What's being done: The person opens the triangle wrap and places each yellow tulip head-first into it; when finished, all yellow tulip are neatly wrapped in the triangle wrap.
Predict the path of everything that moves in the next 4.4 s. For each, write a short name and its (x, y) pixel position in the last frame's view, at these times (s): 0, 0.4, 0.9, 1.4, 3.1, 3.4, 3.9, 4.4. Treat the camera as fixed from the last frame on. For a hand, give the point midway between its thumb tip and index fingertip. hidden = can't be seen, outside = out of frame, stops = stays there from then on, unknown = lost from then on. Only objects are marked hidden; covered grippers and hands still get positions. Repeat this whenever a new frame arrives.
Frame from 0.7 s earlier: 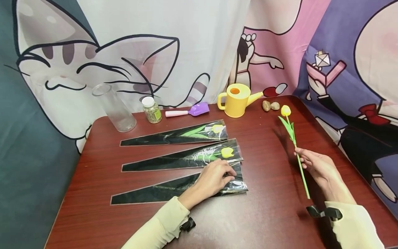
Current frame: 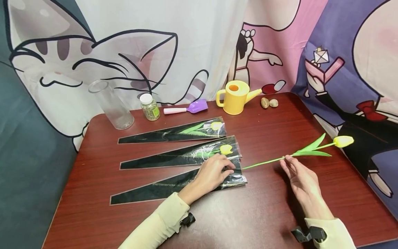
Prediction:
yellow tulip with green stem: (298, 154) (278, 162) (256, 166) (249, 172) (248, 172) (247, 172) (246, 174) (237, 178)
right hand: (289, 158) (271, 166) (249, 171) (248, 176) (275, 170) (274, 170) (273, 172) (253, 179)

